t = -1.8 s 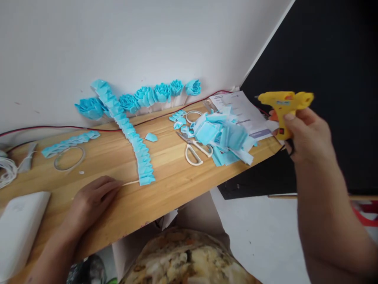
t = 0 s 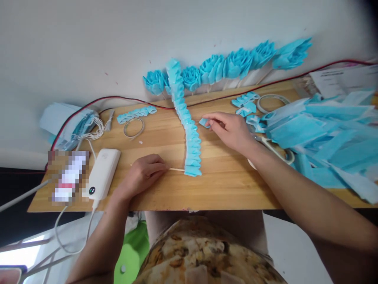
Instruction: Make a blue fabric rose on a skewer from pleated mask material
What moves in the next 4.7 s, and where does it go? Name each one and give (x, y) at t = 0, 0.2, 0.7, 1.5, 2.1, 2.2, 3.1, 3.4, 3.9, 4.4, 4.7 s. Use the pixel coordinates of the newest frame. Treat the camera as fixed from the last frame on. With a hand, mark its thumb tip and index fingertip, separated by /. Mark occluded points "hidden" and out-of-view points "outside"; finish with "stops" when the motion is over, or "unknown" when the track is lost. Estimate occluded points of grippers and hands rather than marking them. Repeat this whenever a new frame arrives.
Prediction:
long pleated blue fabric strip: (187, 120) (185, 121) (188, 140) (190, 140) (194, 143) (194, 143) (190, 144) (190, 144) (189, 140) stops
wooden skewer: (172, 169) (170, 172) (166, 181) (165, 182) (162, 185) (158, 181) stops
left hand: (164, 168)/(169, 171) (162, 172)/(167, 173) (160, 180)/(166, 180) (159, 181)/(165, 181) (163, 175)/(166, 168) (166, 159)/(170, 155) (177, 111)/(178, 114) (177, 113)/(179, 116) (168, 95)/(169, 97) (175, 88)/(176, 91) (177, 88)/(178, 91)
right hand: (209, 122)/(199, 120) (209, 123)/(199, 120) (205, 124)/(198, 121) (184, 108)/(181, 112) (195, 108)/(191, 108) (196, 109)/(192, 109) (202, 107)/(194, 102) (197, 116)/(188, 118) (195, 121)/(187, 124) (199, 103)/(192, 97) (194, 94)/(188, 87)

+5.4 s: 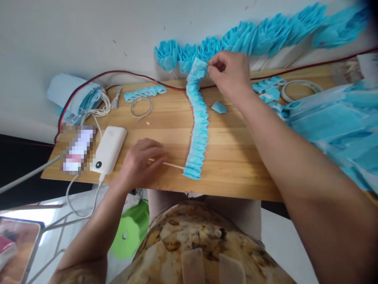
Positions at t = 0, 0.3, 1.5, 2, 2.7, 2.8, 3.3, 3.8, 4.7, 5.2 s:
wooden skewer: (167, 164) (168, 163) (172, 159) (171, 159) (172, 160) (172, 160) (174, 155) (174, 158) (172, 161) (172, 162)
left hand: (167, 154)/(170, 155) (167, 160)/(168, 162) (165, 156)/(169, 158) (165, 157)/(169, 159) (164, 158)/(169, 160) (164, 158)/(169, 160) (168, 153)/(171, 155) (169, 158)/(171, 159) (169, 160)/(171, 163) (169, 161)/(172, 162)
right hand: (200, 60)/(200, 64) (203, 76)/(202, 81) (205, 85)/(200, 77) (206, 80)/(200, 81) (200, 92)/(199, 74) (199, 95)/(198, 76) (201, 90)/(200, 76) (206, 84)/(201, 74) (207, 60)/(205, 53) (204, 36)/(203, 32)

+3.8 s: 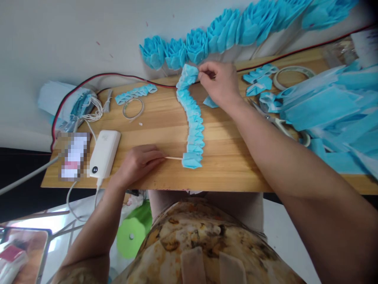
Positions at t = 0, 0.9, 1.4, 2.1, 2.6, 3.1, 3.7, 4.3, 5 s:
wooden skewer: (168, 158) (168, 160) (169, 162) (170, 164) (142, 162) (144, 160) (148, 156) (148, 155) (143, 165)
left hand: (164, 158)/(167, 158) (164, 160)/(166, 162) (163, 161)/(167, 161) (163, 164)/(167, 164) (192, 159)/(189, 161) (186, 154)/(186, 160) (194, 155)/(193, 158) (193, 150)/(192, 157) (187, 148)/(185, 153)
right hand: (195, 80)/(189, 70) (194, 56)/(190, 48) (187, 31)/(187, 27) (202, 173)/(196, 166) (203, 170)/(196, 171) (205, 170)/(198, 172) (204, 170)/(199, 172) (204, 171)/(199, 173) (204, 167)/(201, 169)

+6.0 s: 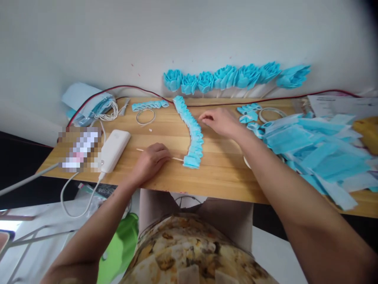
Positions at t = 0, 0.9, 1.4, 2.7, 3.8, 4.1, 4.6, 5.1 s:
long pleated blue fabric strip: (194, 131) (194, 127) (188, 121) (189, 126) (189, 127) (190, 121) (189, 116) (185, 117)
wooden skewer: (172, 158) (173, 151) (173, 152) (171, 145) (171, 147) stops
left hand: (170, 155)/(171, 158) (171, 148)/(172, 152) (169, 148)/(174, 152) (166, 144)/(168, 147) (166, 144)/(169, 147) (167, 145)/(169, 148) stops
right hand: (205, 118)/(199, 120) (187, 101)/(187, 107) (185, 93)/(183, 95) (202, 110)/(195, 104) (185, 106)/(181, 107) (189, 90)/(187, 91) (190, 83)/(189, 81) (188, 82)/(190, 83)

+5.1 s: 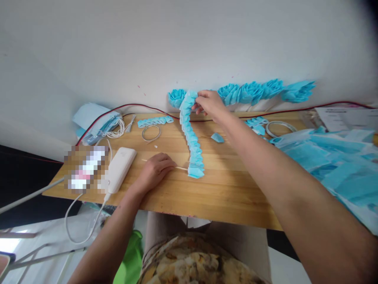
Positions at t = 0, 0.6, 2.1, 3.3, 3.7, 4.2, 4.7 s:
right hand: (192, 101)/(194, 101) (188, 100)/(188, 99) (191, 100)/(190, 93) unknown

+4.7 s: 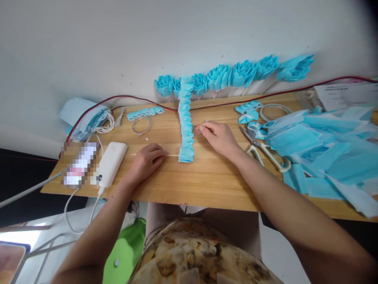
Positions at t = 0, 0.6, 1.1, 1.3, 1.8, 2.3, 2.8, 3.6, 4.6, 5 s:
long pleated blue fabric strip: (186, 121) (184, 133) (183, 140) stops
wooden skewer: (168, 155) (165, 163) (162, 169) (163, 168) (162, 167) (158, 168) stops
left hand: (163, 155)/(167, 156) (162, 162)/(165, 164) (158, 168)/(163, 169) (159, 167)/(164, 167) (159, 166)/(164, 164) (158, 162)/(161, 157) (177, 139)/(177, 141) (178, 139)/(179, 142) stops
right hand: (201, 128)/(196, 133) (202, 127)/(197, 133) (200, 128)/(197, 134) (198, 132)/(192, 135) (191, 138)/(186, 139) (194, 139)/(188, 139) (192, 140)/(187, 142) (188, 140)/(188, 144) stops

